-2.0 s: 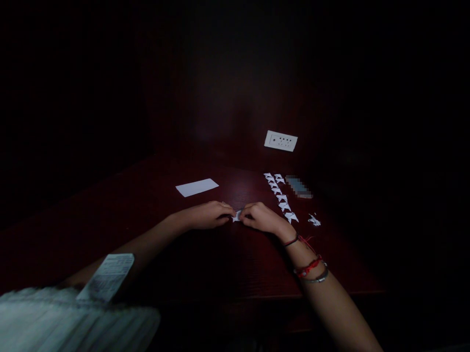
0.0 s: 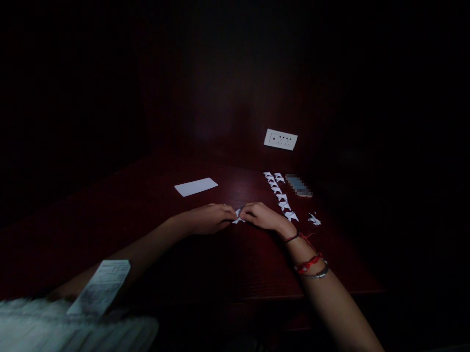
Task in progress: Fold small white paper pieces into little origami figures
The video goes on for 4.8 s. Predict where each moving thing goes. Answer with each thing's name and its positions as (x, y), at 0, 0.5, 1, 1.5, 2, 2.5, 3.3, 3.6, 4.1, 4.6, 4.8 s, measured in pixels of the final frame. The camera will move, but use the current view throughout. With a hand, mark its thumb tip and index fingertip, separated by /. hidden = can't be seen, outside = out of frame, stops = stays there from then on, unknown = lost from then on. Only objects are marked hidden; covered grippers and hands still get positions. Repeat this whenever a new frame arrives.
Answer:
left hand: (230, 223)/(240, 223) (230, 223)/(240, 220) (227, 223)/(241, 223) (225, 222)/(240, 223) (227, 222)/(243, 223) (225, 222)/(243, 224) (219, 220)/(241, 223) (222, 218)/(239, 220) (219, 218)/(240, 220) stops
right hand: (243, 217)/(240, 221) (246, 216)/(241, 217) (247, 220)/(245, 216) (245, 221)/(244, 214) (250, 220)/(245, 214) (244, 218)/(244, 211) (243, 218)/(242, 212) (250, 218)/(244, 211) (245, 225)/(239, 219) stops

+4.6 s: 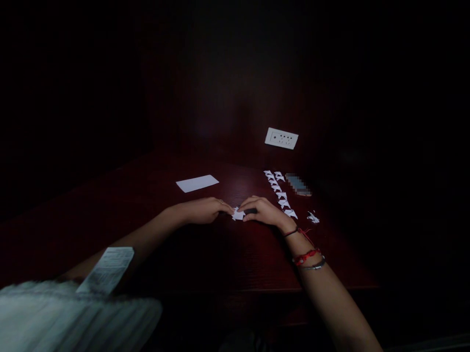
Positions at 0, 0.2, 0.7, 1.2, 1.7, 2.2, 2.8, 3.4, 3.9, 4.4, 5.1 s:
right hand: (245, 221)/(238, 213) (244, 221)/(238, 216) (239, 211)/(237, 214) (238, 208)/(238, 211) (237, 207)/(238, 210) (239, 208)/(238, 211) (240, 212)/(238, 209) (242, 213)/(239, 210) (243, 212)/(238, 202) (239, 213)/(237, 202) (243, 212)/(237, 204)

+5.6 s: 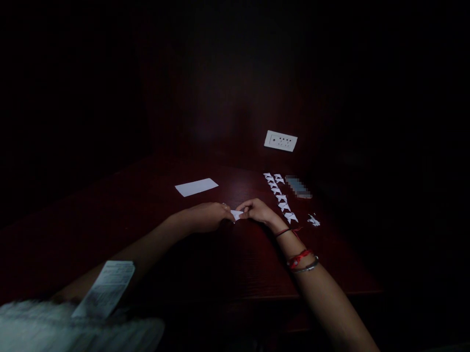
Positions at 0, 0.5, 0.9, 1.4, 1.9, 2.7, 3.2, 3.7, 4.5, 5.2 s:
white origami star: (236, 215) (239, 215) (242, 216) (244, 219) stops
left hand: (221, 220)/(237, 224) (221, 221)/(237, 224) (223, 222)/(242, 224) (223, 223)/(243, 222) (221, 228)/(243, 224) (225, 229)/(245, 225) (228, 226)/(243, 225) (228, 225)/(244, 225) (230, 225)/(244, 225) (222, 225)/(245, 226)
right hand: (241, 218)/(236, 213) (244, 219)/(240, 214) (245, 218)/(241, 207) (245, 216)/(238, 215) (248, 217)/(241, 220) (254, 216)/(241, 218) (254, 218)/(249, 218) (259, 212)/(246, 211) unknown

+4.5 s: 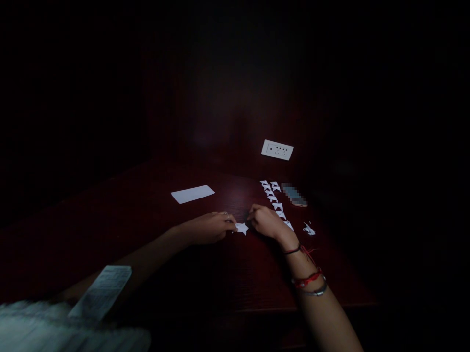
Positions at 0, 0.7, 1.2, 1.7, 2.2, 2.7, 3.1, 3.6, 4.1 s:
left hand: (226, 232)/(240, 232) (218, 232)/(240, 233) (219, 231)/(239, 233) (220, 232)/(238, 233) (218, 231)/(238, 231) (214, 232)/(241, 230) (216, 226)/(233, 224) (223, 225)/(237, 229) (215, 213)/(224, 213)

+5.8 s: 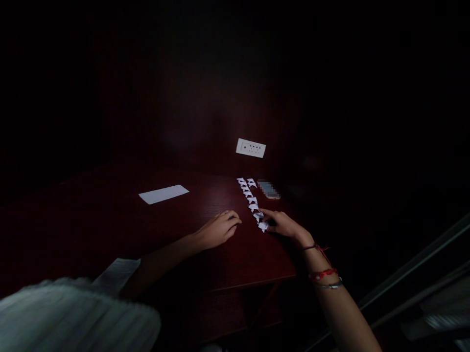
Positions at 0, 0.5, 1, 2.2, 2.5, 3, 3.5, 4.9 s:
white origami star: (263, 226) (263, 193) (249, 187) (246, 190) stops
single white paper strip: hidden hidden hidden (150, 195) (148, 195) (165, 188) (167, 191) (170, 192)
left hand: (236, 227)/(243, 224) (237, 200)/(240, 199) (231, 193)/(234, 192) (122, 205)/(127, 198) (127, 203)/(135, 196) (138, 203)/(141, 186) (160, 200)/(160, 183) (153, 208)/(160, 201)
right hand: (270, 229)/(259, 211) (268, 196)/(262, 182) (253, 188)/(248, 180) (138, 210)/(143, 201) (142, 205)/(149, 206) (179, 188)/(177, 193) (180, 195)/(182, 195) (177, 200)/(178, 200)

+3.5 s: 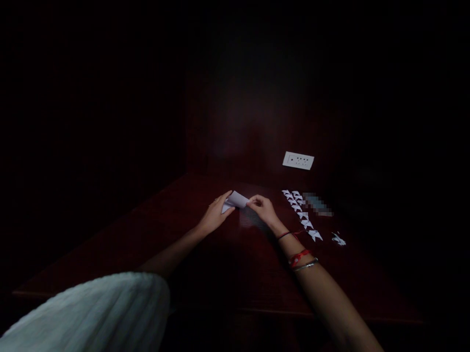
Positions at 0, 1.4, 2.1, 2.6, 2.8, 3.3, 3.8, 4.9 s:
left hand: (233, 208)/(233, 192) (225, 214)/(228, 208) (223, 215)/(229, 203) (220, 214)/(229, 204) (217, 209)/(225, 198) (226, 217)/(230, 208) (223, 209)/(227, 203) (224, 211)/(223, 205)
right hand: (249, 204)/(249, 204) (241, 208)/(241, 208) (239, 208)/(241, 208) (243, 207)/(244, 208) (244, 202)/(245, 203) (243, 207)/(244, 208) (247, 200)/(246, 200) unknown

